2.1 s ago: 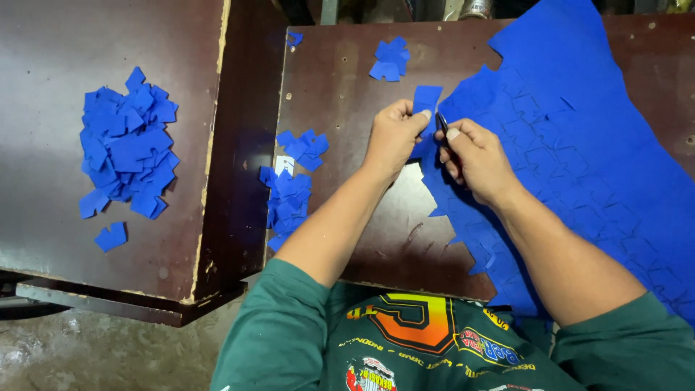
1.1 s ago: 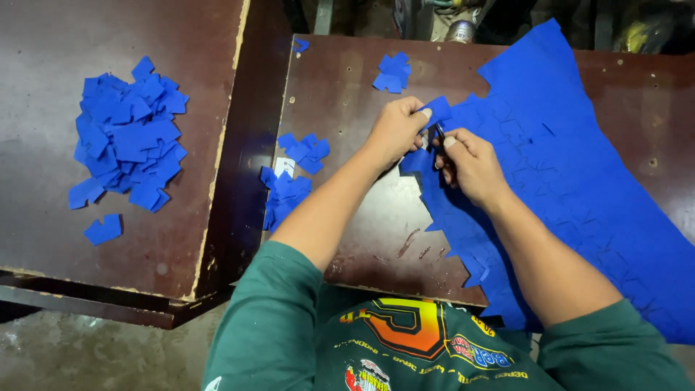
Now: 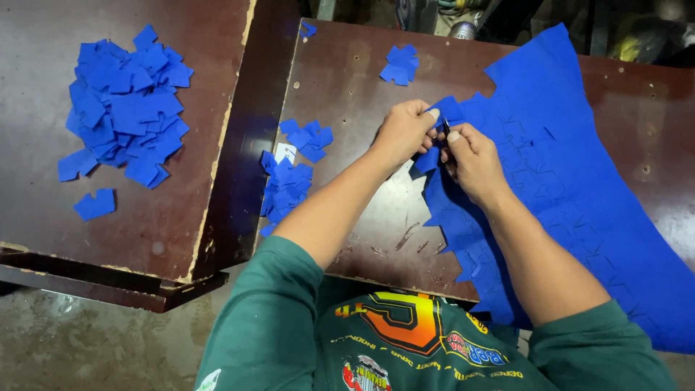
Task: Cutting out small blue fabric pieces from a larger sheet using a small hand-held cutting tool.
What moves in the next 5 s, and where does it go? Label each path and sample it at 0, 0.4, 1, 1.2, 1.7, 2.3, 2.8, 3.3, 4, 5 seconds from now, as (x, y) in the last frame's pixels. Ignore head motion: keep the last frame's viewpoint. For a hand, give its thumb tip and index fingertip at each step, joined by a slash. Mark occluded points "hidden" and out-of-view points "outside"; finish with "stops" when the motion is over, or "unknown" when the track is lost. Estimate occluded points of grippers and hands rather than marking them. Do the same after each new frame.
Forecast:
large blue fabric sheet: (558, 185) (558, 186) (559, 186) (559, 186) (559, 186) (559, 186) (558, 187) (563, 189) (558, 185) (544, 185)
left hand: (430, 120)/(439, 123) (432, 121)/(440, 124) (434, 126)/(441, 128) (435, 126)/(443, 129) (437, 128)/(443, 130) (438, 127)/(440, 133) (436, 135)/(443, 114) (459, 140)/(442, 140) (439, 115)/(439, 122) (439, 112)/(440, 121)
right hand: (453, 134)/(440, 138) (453, 133)/(441, 137) (453, 132)/(441, 137) (453, 132)/(441, 137) (453, 131)/(443, 137) (454, 132)/(443, 137) (465, 127)/(455, 123) (465, 129)/(473, 118) (464, 132)/(448, 124) (459, 133)/(443, 133)

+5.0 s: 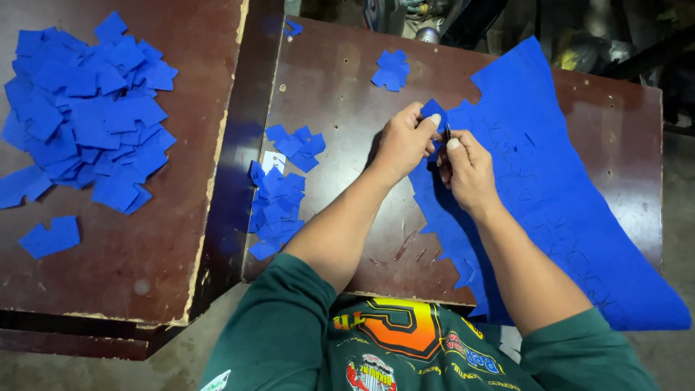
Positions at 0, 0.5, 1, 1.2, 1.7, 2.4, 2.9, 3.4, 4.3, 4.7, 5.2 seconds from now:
left hand: (435, 119)/(436, 128) (437, 120)/(438, 131) (437, 121)/(438, 132) (441, 126)/(439, 138) (444, 132)/(441, 142) (437, 140)/(443, 136) (429, 118)/(433, 120) stops
right hand: (454, 140)/(438, 140) (453, 139)/(437, 140) (453, 138)/(439, 140) (456, 138)/(440, 139) (459, 135)/(444, 135) (469, 134)/(464, 126) (450, 143)/(434, 138) (449, 140)/(432, 142) stops

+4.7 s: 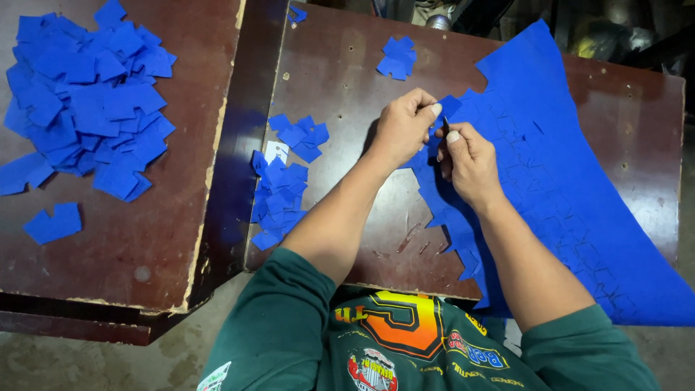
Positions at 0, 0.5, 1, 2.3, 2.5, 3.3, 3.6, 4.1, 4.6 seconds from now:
left hand: (434, 110)/(440, 112) (438, 112)/(442, 113) (434, 107)/(439, 105) (439, 111)/(437, 115) (440, 111)/(438, 114) (444, 116)/(442, 118) (444, 118)/(443, 119) (444, 127)/(447, 124) (443, 124)/(444, 112)
right hand: (454, 133)/(438, 137) (454, 132)/(438, 135) (456, 133)/(440, 133) (460, 131)/(443, 131) (461, 131)/(443, 130) (460, 131)/(443, 131) (458, 130)/(443, 132) (451, 136)/(451, 127) (449, 136)/(457, 121)

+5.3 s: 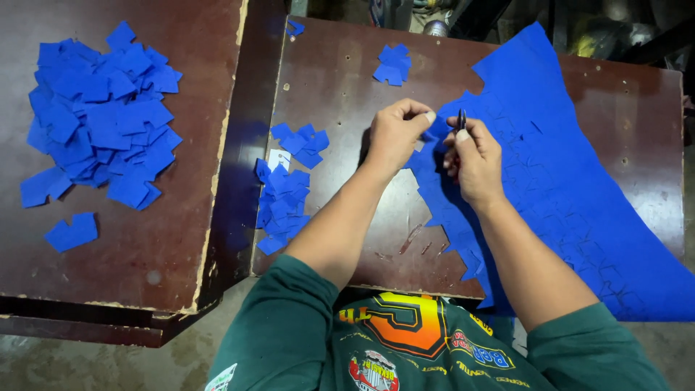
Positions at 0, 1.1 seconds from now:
right hand: (457, 133)/(450, 123) (451, 137)/(435, 136)

